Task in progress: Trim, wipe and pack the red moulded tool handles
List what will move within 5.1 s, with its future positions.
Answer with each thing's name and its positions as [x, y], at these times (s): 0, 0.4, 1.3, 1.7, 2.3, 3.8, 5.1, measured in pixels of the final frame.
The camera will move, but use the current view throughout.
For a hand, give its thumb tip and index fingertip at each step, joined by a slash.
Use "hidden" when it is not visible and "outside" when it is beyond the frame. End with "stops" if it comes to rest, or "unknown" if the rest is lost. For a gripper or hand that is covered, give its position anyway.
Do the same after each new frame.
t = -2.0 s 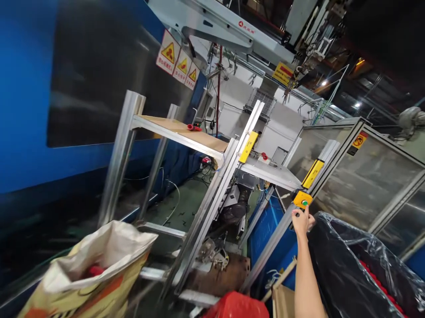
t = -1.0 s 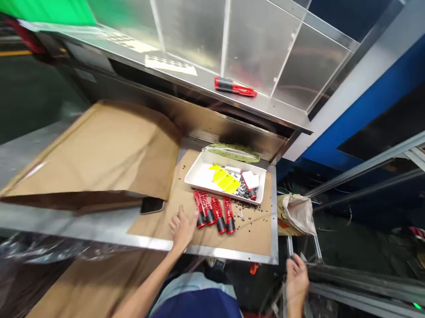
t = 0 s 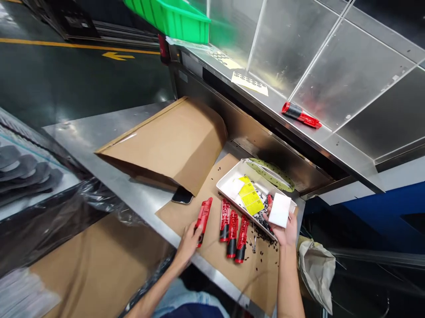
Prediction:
white sponge block: [280, 210] [247, 214] [251, 224] [229, 243] hidden [257, 216] [260, 215]
red and black tool handle: [203, 221] [216, 241] [219, 252] [222, 247] [224, 232] [231, 230] [231, 236]
left hand: [200, 225]/[205, 222] [216, 234]/[222, 249] [215, 232]/[222, 262] [218, 231]/[222, 258] [218, 218]/[224, 246] [226, 258]/[232, 237] [217, 260]/[230, 244]
right hand: [288, 205]/[272, 201] [244, 225]/[244, 206] [236, 244]/[234, 223] [237, 246]/[227, 228] unknown

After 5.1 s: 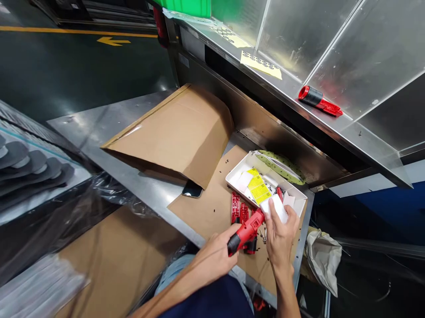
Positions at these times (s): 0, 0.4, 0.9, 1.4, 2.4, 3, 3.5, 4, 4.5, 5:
white sponge block: [274, 209] [272, 216] [271, 221] [261, 228] [277, 225] [252, 225] [260, 214] [260, 216] [266, 218] [266, 215]
red and black tool handle: [246, 231] [245, 233] [245, 232] [242, 235] [204, 201] stops
red and black tool handle: [235, 210] [235, 210] [235, 210] [235, 210] [235, 210] [223, 229] [230, 240] [235, 244] [243, 230] [239, 240]
left hand: [234, 254]/[245, 238] [231, 252]/[245, 235] [225, 253]/[242, 237] [223, 256]/[238, 246] [240, 217]/[229, 202] [219, 223]/[228, 228] [230, 224]/[233, 254] [225, 217]/[243, 247] [254, 268]/[245, 215] [241, 244]/[247, 226]
right hand: [268, 221]/[269, 206] [268, 226]/[265, 210] [268, 231]/[264, 215] [262, 233]/[257, 218] [274, 234]/[280, 217] [253, 231]/[255, 212] [255, 231]/[254, 212] [250, 240]/[247, 221] [258, 236]/[254, 219] [260, 227]/[260, 210]

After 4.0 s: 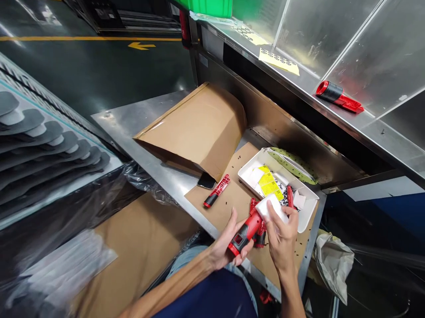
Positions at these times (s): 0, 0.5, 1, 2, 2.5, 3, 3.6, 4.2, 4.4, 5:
white sponge block: [271, 209] [276, 212] [276, 209] [259, 219] [272, 213] [265, 209] [259, 214] [287, 193] [279, 203] [284, 206]
red and black tool handle: [246, 233] [253, 221] [250, 230] [252, 221] [251, 222] [253, 221] [255, 217] [256, 227] [252, 230] [257, 221]
left hand: [237, 208]/[253, 238] [263, 257]/[255, 208] [252, 233]/[257, 219] [251, 219]/[249, 237] [252, 220]/[252, 234] [254, 218]/[253, 233] [251, 217]/[249, 236] [249, 218]/[262, 215] [257, 232]/[255, 209] [251, 236]/[259, 210]
right hand: [260, 230]/[258, 213] [268, 228]/[265, 211] [270, 221]/[270, 204] [262, 224]/[260, 206] [267, 226]/[265, 209] [262, 214]/[263, 200] [259, 216]/[261, 201] [285, 198]/[288, 185] [279, 208]/[280, 194] [279, 217]/[275, 202]

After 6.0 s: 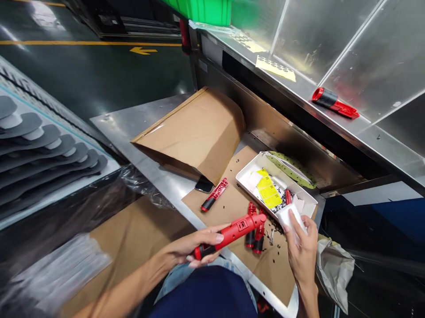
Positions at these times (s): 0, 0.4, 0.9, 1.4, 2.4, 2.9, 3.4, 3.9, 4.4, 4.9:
white sponge block: [291, 220] [272, 230] [273, 222] [284, 227] [266, 240] [261, 239] [265, 232] [265, 224] [272, 224] [272, 229]
red and black tool handle: [230, 234] [232, 235] [235, 235] [228, 208] stops
red and black tool handle: [250, 225] [250, 225] [250, 225] [250, 225] [244, 248] [242, 266] [241, 260] [243, 254] [243, 251] [243, 248]
left hand: [225, 239]/[242, 229] [228, 241]/[244, 227] [238, 247]/[241, 222] [227, 218]/[218, 203] [237, 238]/[247, 236] [239, 235]/[253, 264] [239, 229]/[250, 262] [241, 226]/[252, 258] [246, 235]/[247, 260] [247, 228]/[246, 263]
right hand: [287, 226]/[289, 210] [265, 240]/[267, 222] [268, 226]/[269, 211] [284, 233]/[286, 220] [266, 246]/[268, 226] [261, 252]/[255, 234] [256, 248]/[255, 230] [258, 240]/[258, 223] [262, 242]/[259, 226] [264, 248]/[257, 231]

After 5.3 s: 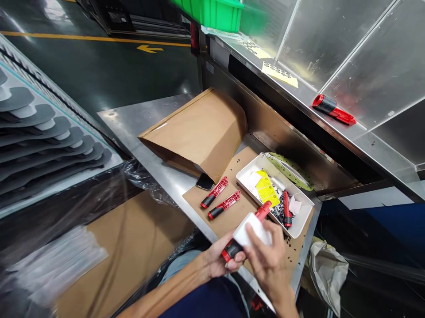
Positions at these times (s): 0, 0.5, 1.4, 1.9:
white sponge block: [252, 232] [275, 197] [279, 209] [257, 219]
red and black tool handle: [246, 232] [244, 233] [253, 225] [255, 222]
left hand: [248, 223]/[244, 251] [248, 218]/[241, 255] [257, 242]/[257, 216] [249, 238]/[254, 233]
right hand: [260, 235]/[256, 218] [266, 210]/[267, 196] [273, 219]/[273, 202] [262, 222]/[261, 207]

